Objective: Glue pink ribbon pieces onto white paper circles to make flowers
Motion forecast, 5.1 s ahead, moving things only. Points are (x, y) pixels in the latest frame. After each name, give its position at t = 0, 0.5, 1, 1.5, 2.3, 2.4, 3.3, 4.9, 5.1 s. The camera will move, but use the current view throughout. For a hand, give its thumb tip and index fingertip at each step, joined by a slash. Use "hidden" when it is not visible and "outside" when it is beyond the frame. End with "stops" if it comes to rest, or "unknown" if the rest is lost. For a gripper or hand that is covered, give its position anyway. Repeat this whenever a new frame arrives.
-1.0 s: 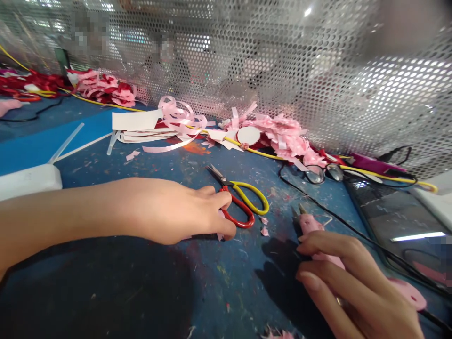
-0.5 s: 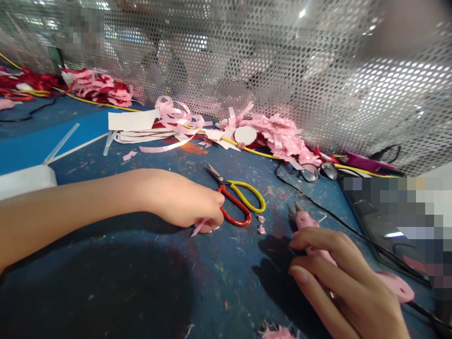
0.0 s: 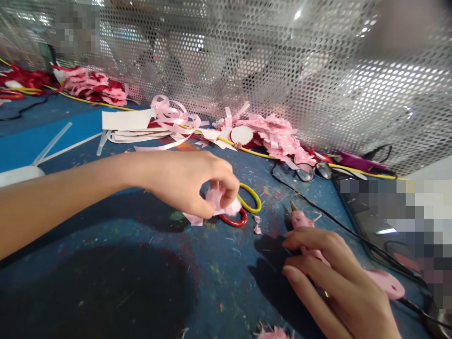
pink hot glue gun: (316, 254) (316, 254) (316, 254) (316, 254) (316, 254) (316, 254) (316, 254) hidden (319, 301)
small pink ribbon piece: (227, 204) (221, 219) (223, 215) (226, 191) (215, 193) (217, 190) (218, 185) (255, 221) (254, 225)
bunch of cut pink ribbon pieces: (210, 205) (200, 222) (200, 222) (200, 222) (200, 222) (200, 222) (200, 222) hidden hidden
left hand: (210, 203)/(220, 207) (228, 197)/(227, 201) (227, 207)/(221, 211) (229, 183)/(227, 189) (225, 189)/(224, 188) (223, 185)/(222, 184) (219, 183)/(220, 181) (256, 226)/(254, 225) (254, 231)/(255, 231)
right hand: (290, 266)/(285, 271) (289, 266)/(284, 272) (293, 265)/(288, 274) (333, 241)/(323, 252) (313, 242)/(306, 246) (317, 242)/(308, 248) (305, 242)/(304, 246) unknown

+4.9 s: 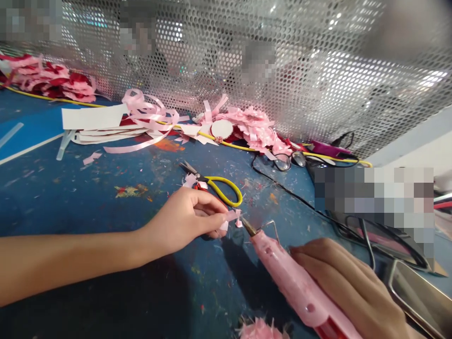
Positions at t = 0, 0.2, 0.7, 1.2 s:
left hand: (234, 220)/(232, 219) (232, 225)/(233, 225) (230, 227)/(231, 228) (231, 228)/(231, 230)

